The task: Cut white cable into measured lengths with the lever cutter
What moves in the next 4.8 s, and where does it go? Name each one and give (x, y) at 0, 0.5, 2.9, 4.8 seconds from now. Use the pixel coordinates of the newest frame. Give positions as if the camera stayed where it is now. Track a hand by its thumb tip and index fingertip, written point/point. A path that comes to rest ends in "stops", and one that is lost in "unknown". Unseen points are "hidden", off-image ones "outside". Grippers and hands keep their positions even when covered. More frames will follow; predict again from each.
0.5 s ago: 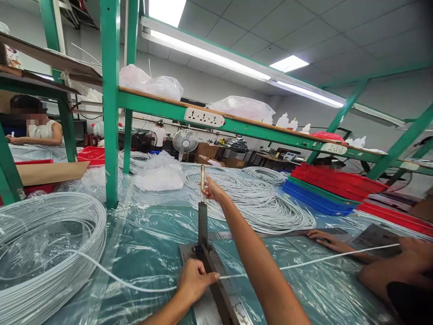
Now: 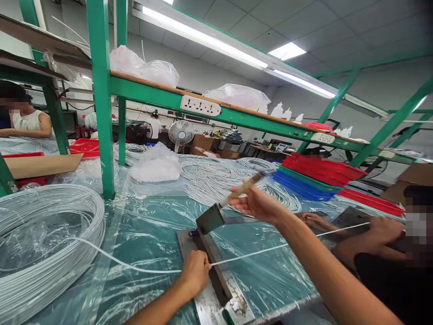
white cable: (181, 272) (180, 276) (200, 249) hidden
cutter lever with blade: (230, 198) (259, 270) (200, 185) (200, 185)
left hand: (207, 264)/(210, 269) (210, 259)/(206, 267) (203, 221)/(207, 224) unknown
right hand: (240, 182)/(230, 192) (267, 276)/(253, 258) unknown

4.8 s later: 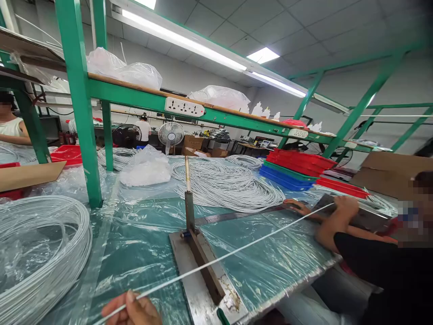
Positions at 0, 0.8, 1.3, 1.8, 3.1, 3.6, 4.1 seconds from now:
white cable: hidden (206, 265) (167, 279) (168, 287) (167, 283) (196, 266) (185, 260)
cutter lever with blade: (189, 186) (189, 186) (189, 186) (200, 186) hidden (224, 199) (188, 184)

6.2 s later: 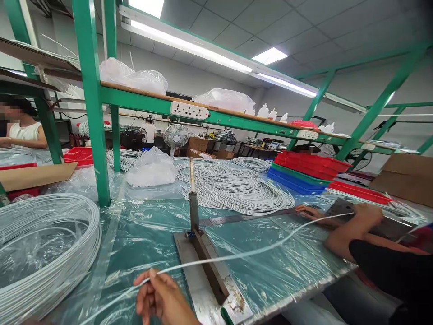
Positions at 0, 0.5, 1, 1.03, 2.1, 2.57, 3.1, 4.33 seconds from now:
white cable: (152, 277) (185, 269) (172, 271) (171, 271) (176, 271) (175, 269) (194, 262) (196, 249)
cutter lever with blade: (193, 187) (193, 187) (193, 187) (193, 187) (243, 251) (247, 273) hidden (193, 187)

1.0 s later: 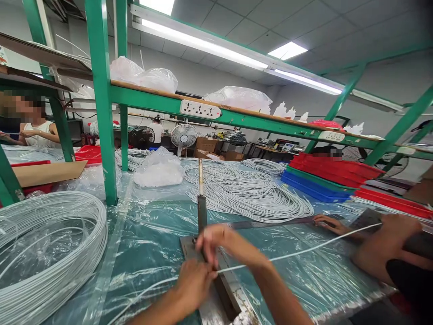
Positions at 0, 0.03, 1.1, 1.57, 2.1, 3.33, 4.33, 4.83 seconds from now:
white cable: (178, 279) (177, 279) (182, 279) (182, 276) (202, 273) (206, 260) (170, 288) (154, 301)
cutter lever with blade: (201, 190) (201, 190) (260, 268) (263, 292) hidden (203, 191) stops
right hand: (210, 225)/(204, 232) (211, 209)/(205, 215) (269, 263)/(268, 272) outside/(263, 297) unknown

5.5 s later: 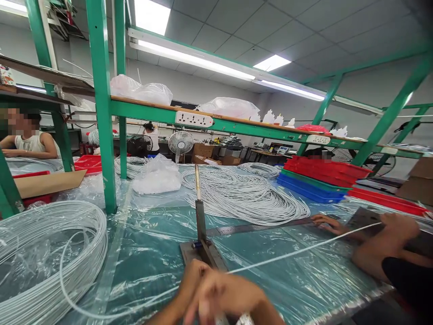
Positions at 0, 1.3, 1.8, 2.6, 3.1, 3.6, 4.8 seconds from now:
white cable: (175, 289) (183, 286) (184, 287) (208, 286) (191, 265) (204, 267) hidden
cutter lever with blade: (199, 195) (258, 281) (239, 240) (218, 198) (198, 192) stops
left hand: (217, 273)/(217, 283) (212, 269)/(209, 275) (212, 270)/(210, 277) (210, 285)/(202, 294) (192, 264)/(191, 277) (203, 241)/(205, 237) unknown
right hand: (195, 246)/(197, 258) (283, 300)/(265, 281) unknown

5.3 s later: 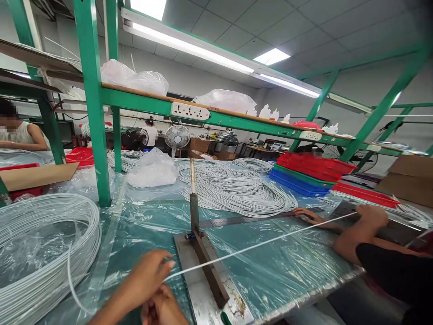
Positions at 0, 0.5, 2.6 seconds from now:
white cable: (166, 279) hidden (192, 266)
cutter lever with blade: (194, 188) (194, 188) (245, 253)
right hand: (151, 274)/(138, 300) (195, 211)/(187, 218) (277, 258)/(248, 251)

